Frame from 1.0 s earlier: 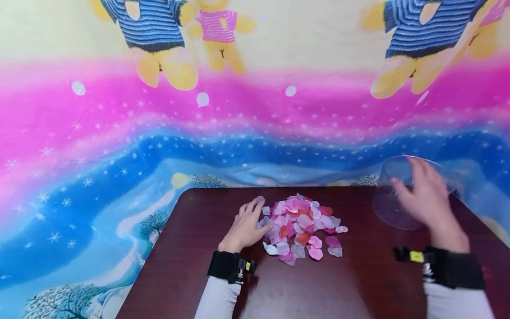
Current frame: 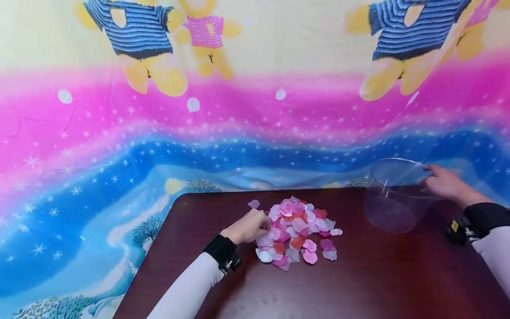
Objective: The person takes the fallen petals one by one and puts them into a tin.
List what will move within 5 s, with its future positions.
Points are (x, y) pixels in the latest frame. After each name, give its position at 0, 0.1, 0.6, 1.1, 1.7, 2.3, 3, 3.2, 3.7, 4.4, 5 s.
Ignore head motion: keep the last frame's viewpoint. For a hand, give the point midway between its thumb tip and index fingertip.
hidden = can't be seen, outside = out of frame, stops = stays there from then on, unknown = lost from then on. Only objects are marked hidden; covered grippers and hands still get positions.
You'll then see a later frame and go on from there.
clear plastic tub: (401, 196) (397, 198) (377, 208) (358, 216) (344, 222) stops
pale lilac petal: (265, 236) (266, 235) (268, 228) (278, 222) (317, 197) (338, 243) stops
white petal: hidden hidden hidden hidden hidden hidden hidden hidden hidden (265, 217) (316, 197)
left hand: (271, 231) (270, 230) (269, 224) (278, 217) (314, 191) (336, 195) (271, 217) (268, 225) (268, 232) (266, 213) (312, 199)
right hand: (428, 175) (424, 176) (403, 186) (383, 196) (369, 203) (370, 203) (370, 197) (367, 198) (368, 202) (366, 198) (365, 198)

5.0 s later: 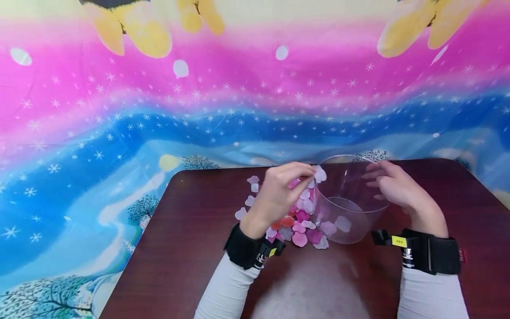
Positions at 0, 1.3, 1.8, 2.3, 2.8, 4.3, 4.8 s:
white petal: (320, 175) (334, 208) stops
pale lilac petal: hidden hidden hidden (290, 208) (288, 203) (333, 199) (326, 225)
left hand: (315, 177) (280, 194) (294, 201) (291, 208) (288, 202) (331, 193) (305, 178)

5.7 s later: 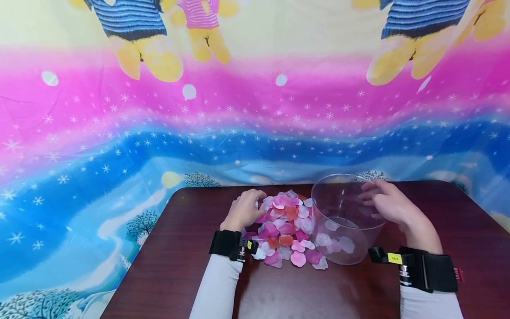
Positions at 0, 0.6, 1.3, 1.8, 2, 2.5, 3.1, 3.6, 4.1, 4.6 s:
pale lilac petal: hidden (268, 204) (266, 197) (291, 184) (305, 186) (338, 209) (346, 244) stops
left hand: (267, 203) (268, 209) (263, 198) (286, 187) (300, 190) (332, 207) (328, 202) (283, 184) (271, 206) (275, 215)

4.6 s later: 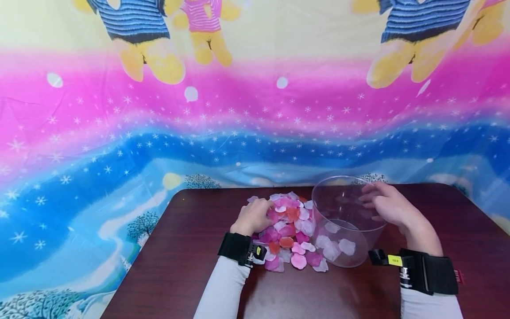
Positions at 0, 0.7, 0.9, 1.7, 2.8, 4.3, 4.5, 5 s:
pink petal: hidden (275, 212) (277, 208) (309, 192) (332, 249) stops
deep pink petal: hidden hidden hidden hidden hidden (260, 222) (260, 221) (274, 200)
left hand: (275, 217) (274, 215) (276, 210) (309, 195) (319, 198) (258, 224) (259, 222) (273, 200)

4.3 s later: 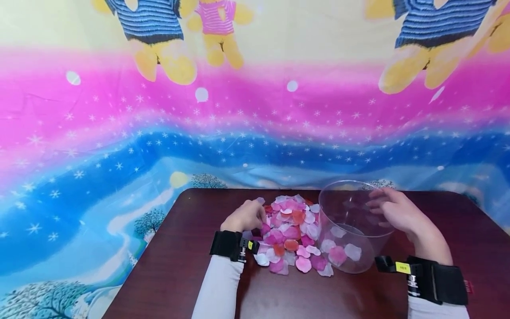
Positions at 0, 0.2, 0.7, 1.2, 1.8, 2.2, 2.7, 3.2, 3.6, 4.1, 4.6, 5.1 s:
deep pink petal: (265, 224) (266, 223) (280, 202) (328, 203) hidden hidden hidden hidden hidden hidden hidden hidden
light pink petal: hidden hidden hidden hidden hidden hidden hidden hidden (267, 222) (270, 215) (287, 187) (334, 207)
left hand: (264, 225) (264, 223) (279, 202) (323, 203) (332, 212) (302, 198) (266, 216) (265, 225) (264, 223) (268, 214) (287, 191) (330, 212)

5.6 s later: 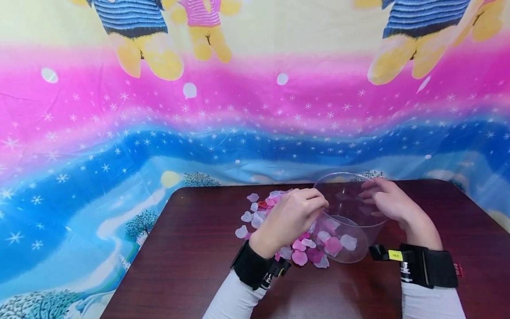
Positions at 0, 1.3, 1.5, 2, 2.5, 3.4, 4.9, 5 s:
pale lilac petal: hidden hidden hidden (259, 226) (262, 214) (320, 200) (329, 226) (329, 226)
left hand: (328, 210) (258, 217) (258, 221) (257, 223) (260, 210) (315, 201) (318, 202) (310, 197)

